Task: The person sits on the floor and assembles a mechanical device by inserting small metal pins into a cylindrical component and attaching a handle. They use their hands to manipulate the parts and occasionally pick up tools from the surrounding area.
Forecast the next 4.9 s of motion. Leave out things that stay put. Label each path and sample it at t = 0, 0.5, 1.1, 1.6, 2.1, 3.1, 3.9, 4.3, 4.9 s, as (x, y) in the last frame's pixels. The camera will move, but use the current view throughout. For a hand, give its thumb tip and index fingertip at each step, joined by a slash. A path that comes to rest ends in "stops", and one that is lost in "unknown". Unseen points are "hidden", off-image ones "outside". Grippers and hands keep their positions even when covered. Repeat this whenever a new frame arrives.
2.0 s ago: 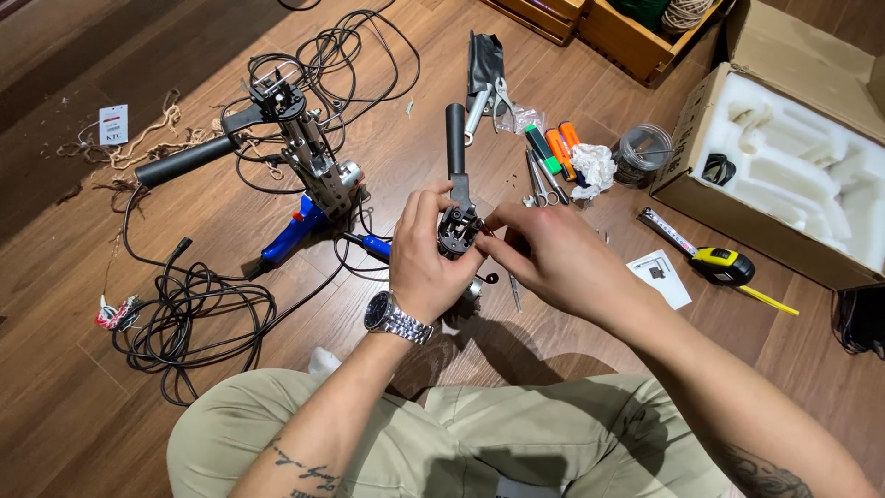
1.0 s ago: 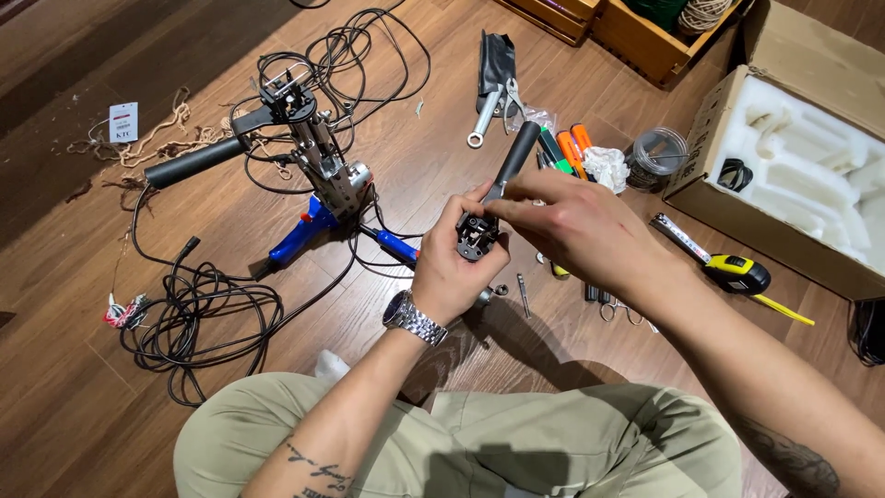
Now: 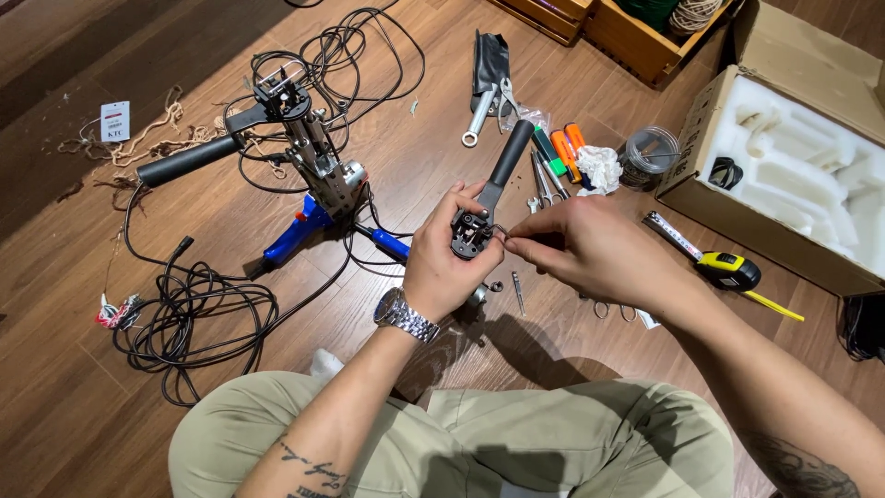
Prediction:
small bent metal wire pin: (502, 232) (501, 230) (496, 222) (500, 213) (496, 213) stops
right hand: (516, 245)/(506, 249) (520, 241)/(526, 259) (517, 234)/(498, 233) (506, 219)/(490, 192) (499, 215)/(485, 197) (493, 215)/(498, 196) (499, 221)/(490, 205) (493, 224)/(495, 194) (492, 224)/(500, 190)

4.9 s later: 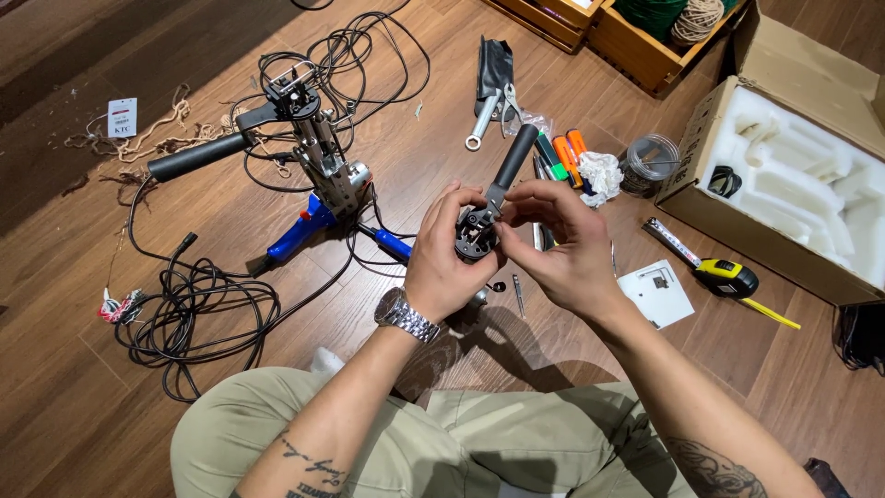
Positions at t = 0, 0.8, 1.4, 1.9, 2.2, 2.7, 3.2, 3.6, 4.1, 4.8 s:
right hand: (497, 225)/(506, 192) (498, 225)/(491, 209) stops

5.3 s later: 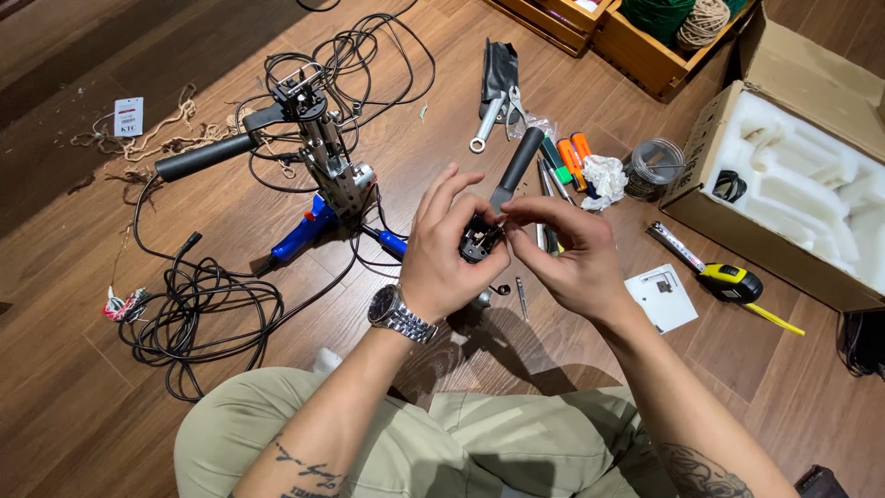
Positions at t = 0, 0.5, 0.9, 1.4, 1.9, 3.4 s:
small bent metal wire pin: (503, 219) (503, 221) (505, 222) (511, 222) (512, 224) (579, 315)
left hand: (501, 244)/(491, 223) (495, 249)/(495, 222) (498, 240)/(496, 220) (495, 242)/(497, 223) (496, 238)/(496, 220) (570, 328)/(569, 313)
right hand: (508, 230)/(498, 210) (508, 230)/(500, 215) (510, 229)/(505, 212) (508, 229)/(505, 207) (506, 227)/(505, 209) (579, 318)/(562, 291)

